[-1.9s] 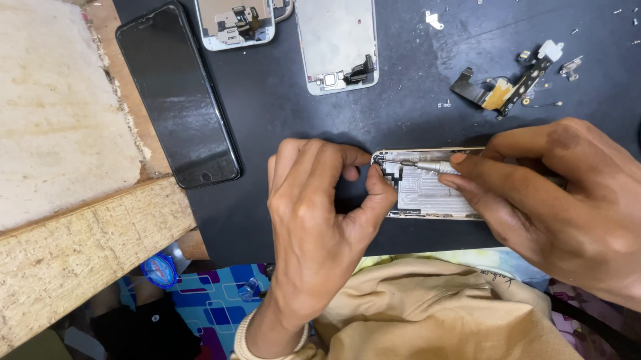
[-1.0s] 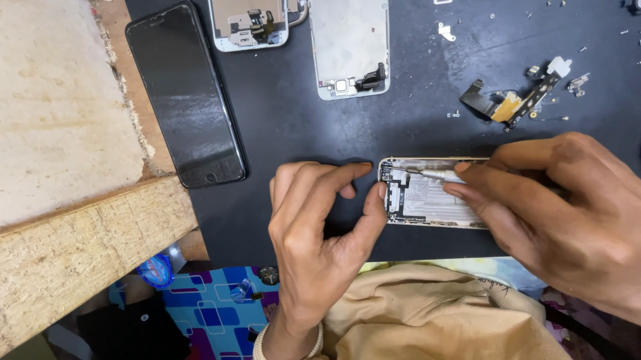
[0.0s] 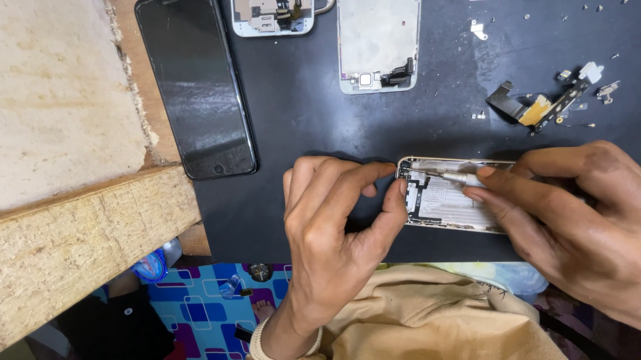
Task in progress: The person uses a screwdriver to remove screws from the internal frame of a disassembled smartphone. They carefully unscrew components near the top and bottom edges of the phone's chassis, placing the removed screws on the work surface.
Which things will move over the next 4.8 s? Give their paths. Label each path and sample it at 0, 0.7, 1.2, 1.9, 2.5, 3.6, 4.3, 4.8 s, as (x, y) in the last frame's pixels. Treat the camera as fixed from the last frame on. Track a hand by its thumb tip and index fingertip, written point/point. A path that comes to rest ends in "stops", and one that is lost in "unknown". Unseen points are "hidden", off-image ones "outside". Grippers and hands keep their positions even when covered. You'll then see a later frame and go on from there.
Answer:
left hand: (399, 180)/(394, 173) (403, 178)/(398, 172) (400, 181)/(398, 174) (402, 178)/(399, 176) (406, 173)/(397, 194) (410, 171)/(395, 199) (406, 173)/(389, 207) (406, 186)/(396, 179)
right hand: (485, 204)/(489, 170) (488, 201)/(487, 169) (487, 199)/(487, 170) (487, 199)/(485, 169) (489, 206)/(485, 168) (484, 201)/(486, 166) (481, 200)/(488, 166) (481, 189)/(489, 159)

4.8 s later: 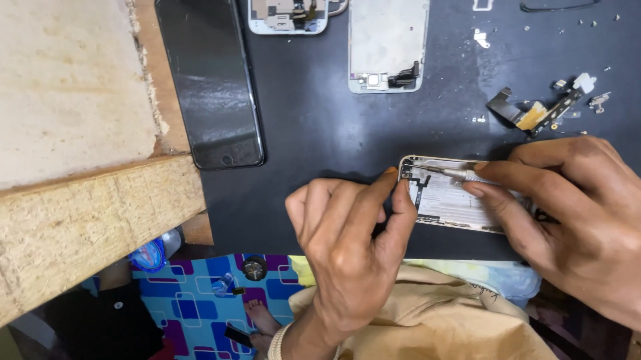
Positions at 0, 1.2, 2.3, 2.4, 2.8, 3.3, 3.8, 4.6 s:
right hand: (477, 189)/(486, 161) (480, 197)/(484, 166) (489, 203)/(483, 172) (487, 205)/(484, 171) (487, 204)/(482, 168) (485, 207)/(481, 173) (486, 200)/(488, 173) (483, 198)/(487, 167)

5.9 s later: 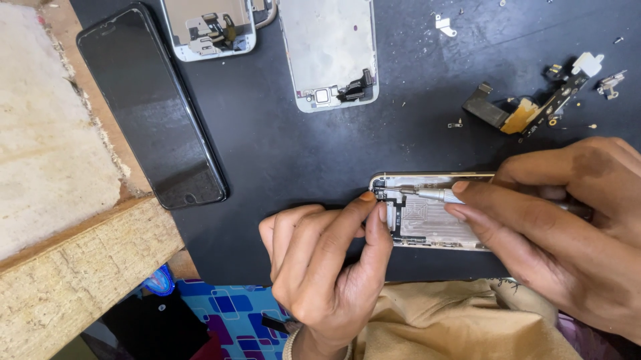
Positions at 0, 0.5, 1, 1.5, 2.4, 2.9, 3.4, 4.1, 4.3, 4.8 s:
left hand: (377, 203)/(370, 205) (384, 209)/(376, 204) (382, 218)/(377, 205) (380, 234)/(374, 215) (385, 237)/(373, 205) (396, 245)/(371, 206) (399, 241)/(370, 204) (392, 235)/(368, 202) (392, 235)/(368, 203) (389, 243)/(368, 205)
right hand: (468, 217)/(458, 182) (470, 215)/(459, 183) (477, 213)/(458, 177) (478, 211)/(461, 177) (479, 213)/(463, 178) (479, 215)/(461, 176) (484, 211)/(464, 177) (480, 216)/(460, 178) (475, 211)/(459, 177) (478, 209)/(461, 179)

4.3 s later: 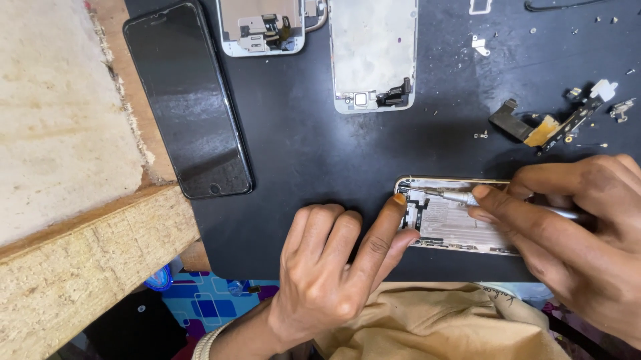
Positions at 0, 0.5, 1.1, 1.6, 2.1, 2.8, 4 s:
left hand: (416, 231)/(395, 200) (413, 240)/(396, 202) (408, 239)/(390, 202) (419, 250)/(395, 200) (417, 251)/(393, 204) (419, 251)/(393, 203) (427, 247)/(400, 198)
right hand: (490, 216)/(478, 182) (494, 213)/(480, 185) (489, 219)/(482, 185) (492, 219)/(480, 185) (490, 222)/(480, 188) (490, 222)/(479, 184) (503, 229)/(478, 184)

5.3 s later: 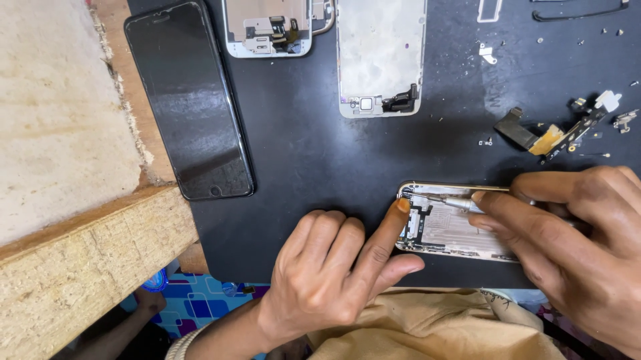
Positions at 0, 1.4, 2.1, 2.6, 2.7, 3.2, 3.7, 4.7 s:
left hand: (423, 263)/(401, 203) (412, 256)/(395, 214) (418, 260)/(397, 209) (427, 263)/(398, 207) (428, 263)/(396, 207) (426, 256)/(395, 206) (426, 256)/(397, 208) (427, 266)/(383, 190)

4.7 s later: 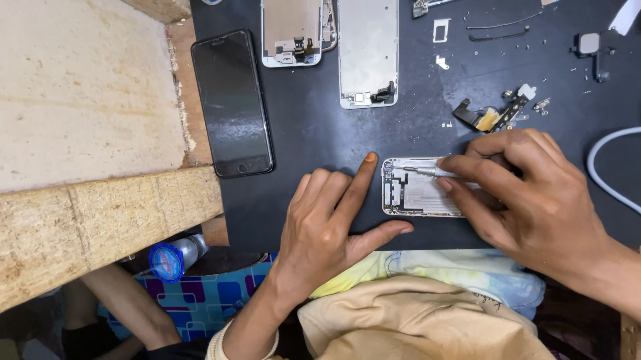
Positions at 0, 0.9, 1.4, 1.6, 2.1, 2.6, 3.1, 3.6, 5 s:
silver precision screwdriver with red cap: (440, 172) (437, 166) (446, 167) (457, 163) (588, 78) outside outside outside (619, 124)
left hand: (410, 224)/(373, 156) (406, 216)/(381, 157) (406, 218)/(381, 161) (406, 219)/(380, 161) (401, 224)/(384, 172) (414, 234)/(375, 162) (413, 231)/(378, 162) (411, 231)/(379, 170) (406, 222)/(375, 162)
right hand: (446, 183)/(448, 164) (449, 176)/(449, 154) (457, 178)/(457, 159) (467, 171)/(469, 155) (606, 87)/(586, 88) outside outside outside (586, 123)/(608, 94)

